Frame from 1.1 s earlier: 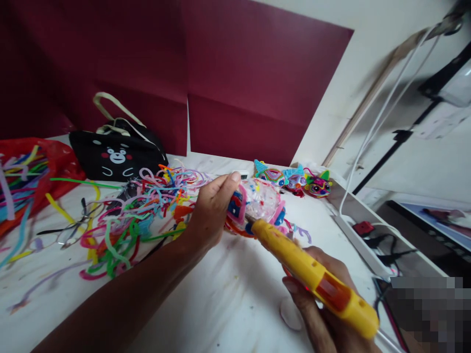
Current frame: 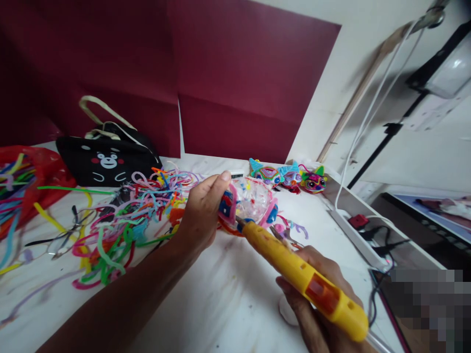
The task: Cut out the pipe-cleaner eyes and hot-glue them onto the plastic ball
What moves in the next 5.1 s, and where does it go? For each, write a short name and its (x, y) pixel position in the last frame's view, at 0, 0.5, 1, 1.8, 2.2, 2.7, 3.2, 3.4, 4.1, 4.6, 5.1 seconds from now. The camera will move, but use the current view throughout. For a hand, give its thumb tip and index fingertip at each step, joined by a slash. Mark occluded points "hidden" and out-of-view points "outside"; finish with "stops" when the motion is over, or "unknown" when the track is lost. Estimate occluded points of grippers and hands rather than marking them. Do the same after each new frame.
yellow hot glue gun: (305, 278) (309, 272) (301, 280) (292, 283) (300, 286) (318, 260) (306, 273) (280, 298) (266, 307) stops
left hand: (232, 172)/(222, 196) (238, 173)/(226, 197) (234, 174)/(224, 196) (236, 176)/(226, 197) (237, 175)/(227, 196) (238, 175)/(227, 197) (232, 174)/(226, 193) (232, 174)/(227, 192) (230, 178)/(219, 204) (229, 178)/(219, 205) (221, 174)/(215, 202)
right hand: (292, 280)/(286, 262) (290, 280)/(288, 256) (287, 279)/(285, 264) (284, 284)/(279, 268) (287, 284)/(286, 266) (294, 278)/(286, 259) (312, 289)/(305, 326) (282, 316)/(280, 336) (259, 246)/(285, 203) (241, 221)/(270, 189) (238, 214)/(265, 183)

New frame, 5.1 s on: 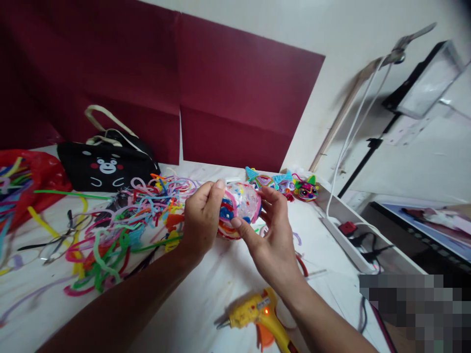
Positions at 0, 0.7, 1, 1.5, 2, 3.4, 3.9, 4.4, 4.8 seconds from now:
clear plastic ball with pipe-cleaner eyes: (240, 207) (228, 196) (227, 194) (230, 191) (261, 178) (251, 182) stops
left hand: (220, 181)/(214, 206) (206, 176)/(203, 200) (205, 174)/(205, 198) (205, 170)/(204, 199) (233, 149)/(226, 186) (228, 159)/(223, 193) (227, 159)/(223, 193) (224, 159)/(219, 196) (224, 159)/(219, 196)
right hand: (235, 218)/(260, 190) (225, 208)/(243, 179) (225, 206)/(243, 179) (227, 209)/(245, 175) (255, 198)/(281, 164) (247, 202)/(269, 167) (247, 204)/(271, 166) (249, 208)/(276, 165) (250, 207)/(278, 165)

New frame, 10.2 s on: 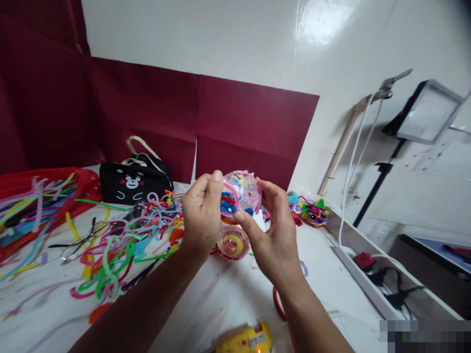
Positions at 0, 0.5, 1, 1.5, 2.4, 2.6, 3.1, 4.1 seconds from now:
left hand: (217, 174)/(214, 203) (219, 172)/(217, 199) (222, 172)/(226, 195) (236, 177)/(232, 196) (241, 178)/(237, 193) (242, 179)/(238, 193) (243, 180)/(239, 193) (238, 179)/(234, 189)
right hand: (235, 212)/(257, 183) (237, 210)/(256, 184) (242, 208)/(256, 185) (246, 206)/(259, 189) (251, 204)/(260, 191) (252, 204)/(259, 191) (256, 201)/(259, 191) (272, 188)/(272, 188)

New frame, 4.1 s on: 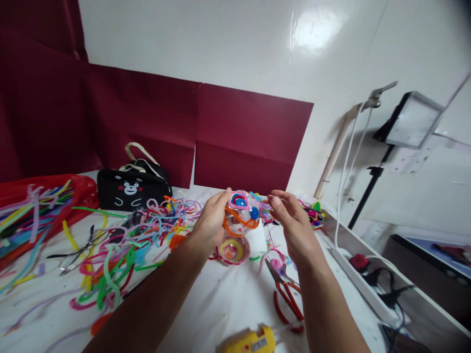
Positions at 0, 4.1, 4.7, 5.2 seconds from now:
yellow hot glue gun: (251, 342) hidden hidden (288, 286)
clear plastic ball with pipe-cleaner eyes: (242, 210) (249, 214) (252, 213) (254, 213)
left hand: (240, 188)/(235, 197) (238, 190)/(235, 210) (240, 192)/(240, 210) (246, 194)/(245, 210)

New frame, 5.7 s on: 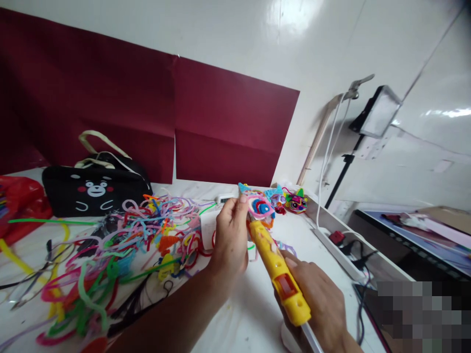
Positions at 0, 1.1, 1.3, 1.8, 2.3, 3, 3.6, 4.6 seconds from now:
yellow hot glue gun: (279, 272) (278, 270) (278, 271) (286, 272) (320, 256) (273, 321) (287, 319) (287, 319)
clear plastic ball with pipe-cleaner eyes: (260, 211) (260, 212) (259, 212) (255, 209) (253, 208) (263, 217) (270, 220) (270, 223)
left hand: (252, 193)/(249, 210) (251, 195)/(250, 210) (250, 194)/(245, 211) (248, 189)/(244, 207) (248, 187)/(241, 203) (262, 194)/(257, 208) (267, 199)/(263, 214) (273, 208)/(268, 217)
right hand: (283, 278)/(278, 264) (286, 275)/(276, 266) (287, 277)/(277, 267) (279, 277)/(279, 265) (321, 271)/(315, 278) (284, 333)/(282, 322) (291, 227)/(286, 219) (277, 225)/(268, 214)

